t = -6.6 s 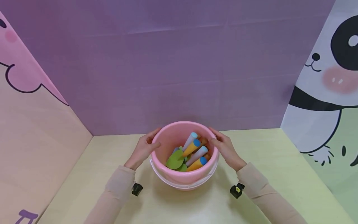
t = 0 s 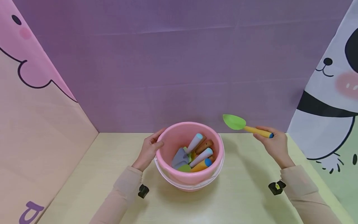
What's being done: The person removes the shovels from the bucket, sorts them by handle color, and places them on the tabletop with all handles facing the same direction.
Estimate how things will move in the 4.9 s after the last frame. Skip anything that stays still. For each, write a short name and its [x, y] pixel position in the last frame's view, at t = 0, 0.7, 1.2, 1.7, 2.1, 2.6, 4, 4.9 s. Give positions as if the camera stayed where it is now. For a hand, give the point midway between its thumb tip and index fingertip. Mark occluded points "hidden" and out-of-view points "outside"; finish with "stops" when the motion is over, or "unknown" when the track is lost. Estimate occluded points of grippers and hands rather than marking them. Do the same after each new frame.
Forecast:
green shovel with yellow handle: [248, 129] [270, 132] [280, 136] [285, 144] [288, 147] [289, 150] stops
right hand: [248, 130] [267, 134] [277, 138] [283, 146] [285, 148] [287, 151] [283, 155] [285, 155]

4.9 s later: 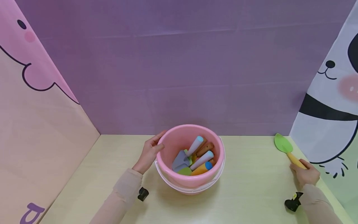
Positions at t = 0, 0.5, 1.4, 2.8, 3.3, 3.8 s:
right hand: [287, 158] [288, 157] [277, 144] [216, 152] [201, 164] [197, 165]

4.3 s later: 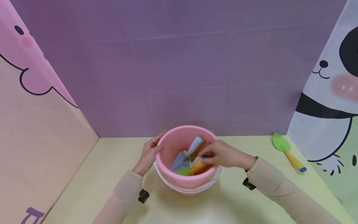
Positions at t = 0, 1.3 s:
right hand: [194, 160] [186, 163]

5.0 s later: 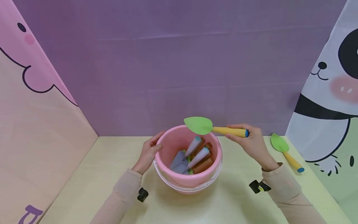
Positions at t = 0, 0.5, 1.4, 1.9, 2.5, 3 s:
green shovel with yellow handle: [216, 129] [224, 125] [243, 131] [254, 135] [262, 139] [268, 144]
right hand: [221, 130] [227, 128] [244, 134] [252, 138] [260, 142] [264, 146]

